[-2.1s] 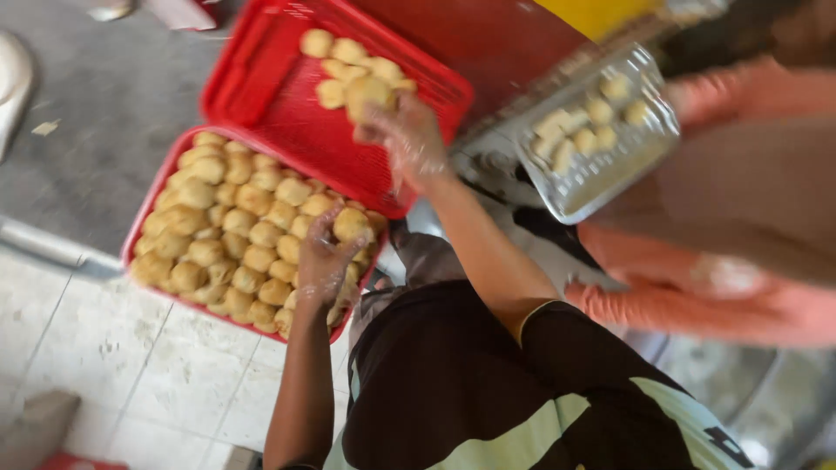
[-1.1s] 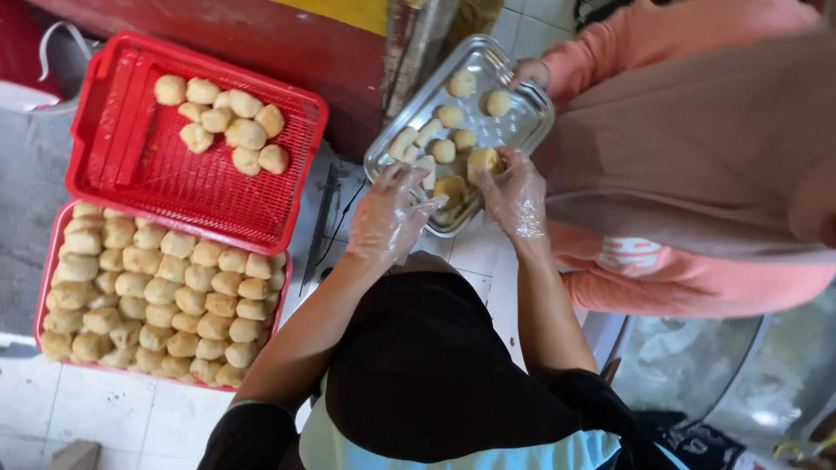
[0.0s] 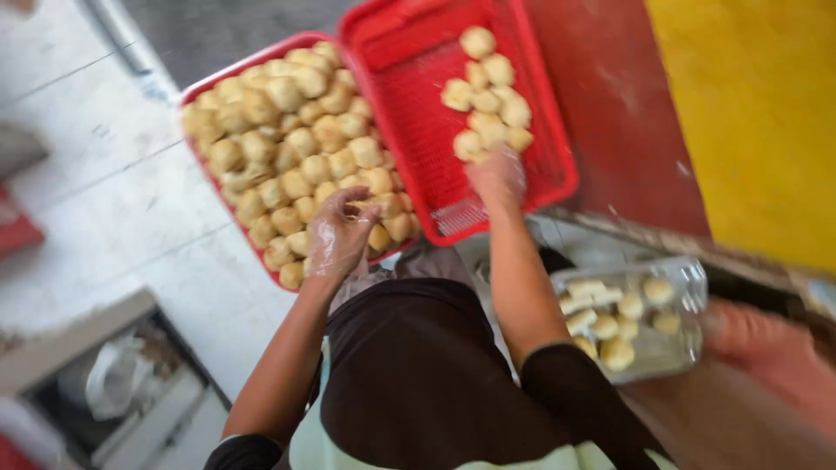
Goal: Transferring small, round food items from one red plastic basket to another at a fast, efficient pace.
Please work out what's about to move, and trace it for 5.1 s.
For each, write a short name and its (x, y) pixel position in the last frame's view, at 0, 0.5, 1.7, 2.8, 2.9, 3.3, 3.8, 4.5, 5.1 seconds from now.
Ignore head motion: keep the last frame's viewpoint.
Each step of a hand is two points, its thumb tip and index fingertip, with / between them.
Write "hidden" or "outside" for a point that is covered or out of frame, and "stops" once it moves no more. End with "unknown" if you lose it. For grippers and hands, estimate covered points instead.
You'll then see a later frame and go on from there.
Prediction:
round golden dough ball: (459, 150) (418, 127) hidden hidden hidden hidden hidden (280, 133) (280, 133)
round golden dough ball: (477, 42) (477, 42) (473, 45) (299, 108) (300, 109) hidden hidden (304, 117) (304, 117)
round golden dough ball: (496, 69) (496, 69) hidden hidden (490, 66) (453, 46) (328, 106) stops
round golden dough ball: (457, 94) (457, 94) (457, 94) (457, 94) (457, 94) (457, 94) (457, 94) (461, 97) (455, 116)
left hand: (378, 208)/(366, 191) (279, 163)/(257, 150) (300, 134)/(270, 118) (300, 122)/(288, 105) (307, 117)/(291, 101) (327, 118)/(302, 96) (297, 115)/(272, 85) (467, 129)/(454, 68) (463, 127)/(457, 109)
right hand: (468, 167)/(486, 156) (393, 145)/(409, 108) (453, 49)/(476, 38) (502, 70)/(477, 30) (507, 69)/(479, 40) (436, 63)/(435, 38) (333, 106)/(326, 89) (470, 98)/(468, 73) (494, 68)/(466, 53)

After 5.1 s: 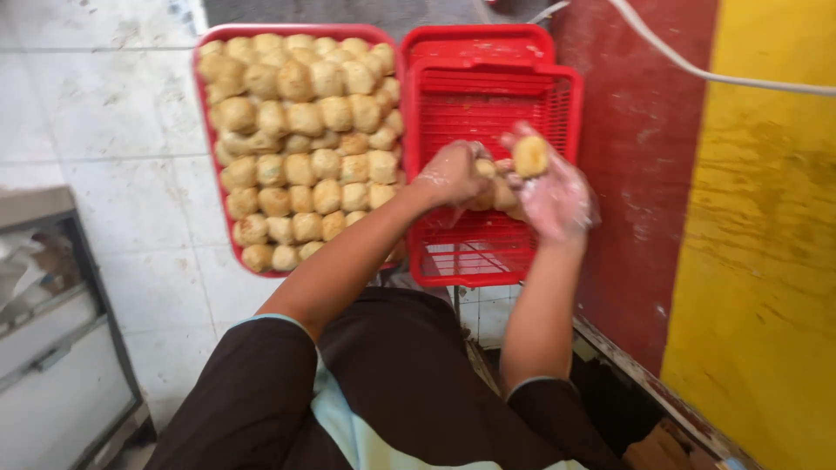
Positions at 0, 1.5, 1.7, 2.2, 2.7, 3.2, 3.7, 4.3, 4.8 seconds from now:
round golden dough ball: (482, 168) (240, 150) (236, 152) (244, 150) (252, 149) stops
round golden dough ball: (529, 155) (293, 152) (279, 147) (286, 150) stops
round golden dough ball: (510, 159) (510, 159) (510, 159) (510, 159) (507, 149) (308, 151) hidden hidden hidden
round golden dough ball: (534, 185) (534, 185) (534, 185) (534, 185) (534, 185) (534, 185) (532, 188) (530, 191) (443, 168)
left hand: (488, 185)/(488, 165) (251, 172)/(232, 139) (243, 158)/(233, 136) (227, 129)/(220, 118) (208, 172)/(174, 163) (299, 175)/(286, 154) (315, 167)/(298, 152) (330, 174)/(316, 152) (336, 168)/(329, 149)
right hand: (547, 158)/(523, 126) (271, 170)/(290, 144) (269, 169)/(276, 141) (438, 160)/(450, 147) (498, 153)/(508, 136) (309, 161)/(313, 145) (521, 181)/(537, 148) (535, 185)/(537, 182) (438, 186)/(466, 170)

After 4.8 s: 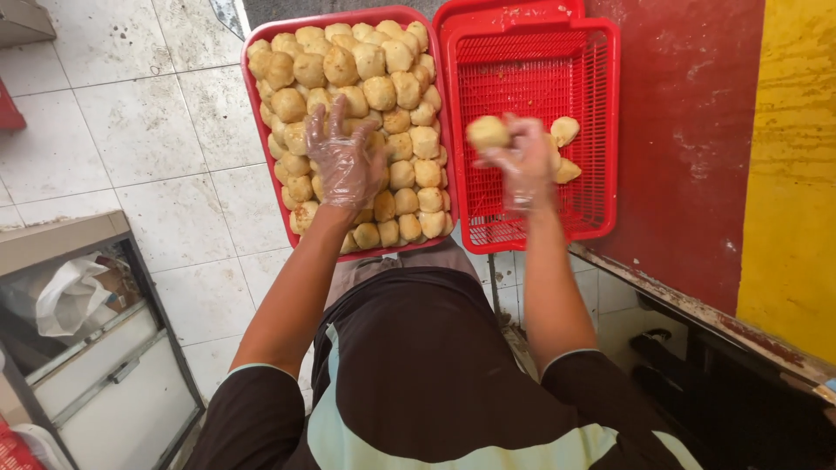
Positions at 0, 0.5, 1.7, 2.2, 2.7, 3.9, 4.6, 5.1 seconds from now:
round golden dough ball: (487, 132) (395, 125) hidden hidden (388, 130) stops
round golden dough ball: (546, 162) (546, 162) (550, 167) (409, 124) stops
round golden dough ball: (521, 164) (521, 164) (521, 164) (521, 164) (521, 164) (412, 171) (310, 170) (311, 169)
round golden dough ball: (564, 129) (564, 129) (564, 129) (564, 129) (563, 132) (510, 143) (344, 166) (343, 168)
left hand: (382, 147)/(376, 128) (385, 149)/(378, 123) (399, 146)/(393, 123) (398, 144)/(389, 124) (495, 173)/(502, 156) (433, 182)/(403, 150) (323, 192)/(291, 165) (400, 190)/(383, 167)
right hand: (485, 149)/(511, 129) (393, 141)/(401, 125) (542, 171)/(552, 155) (403, 113)/(401, 111) (557, 189)/(571, 112) (517, 138)/(501, 121) (320, 183)/(337, 155) (540, 153)/(550, 144)

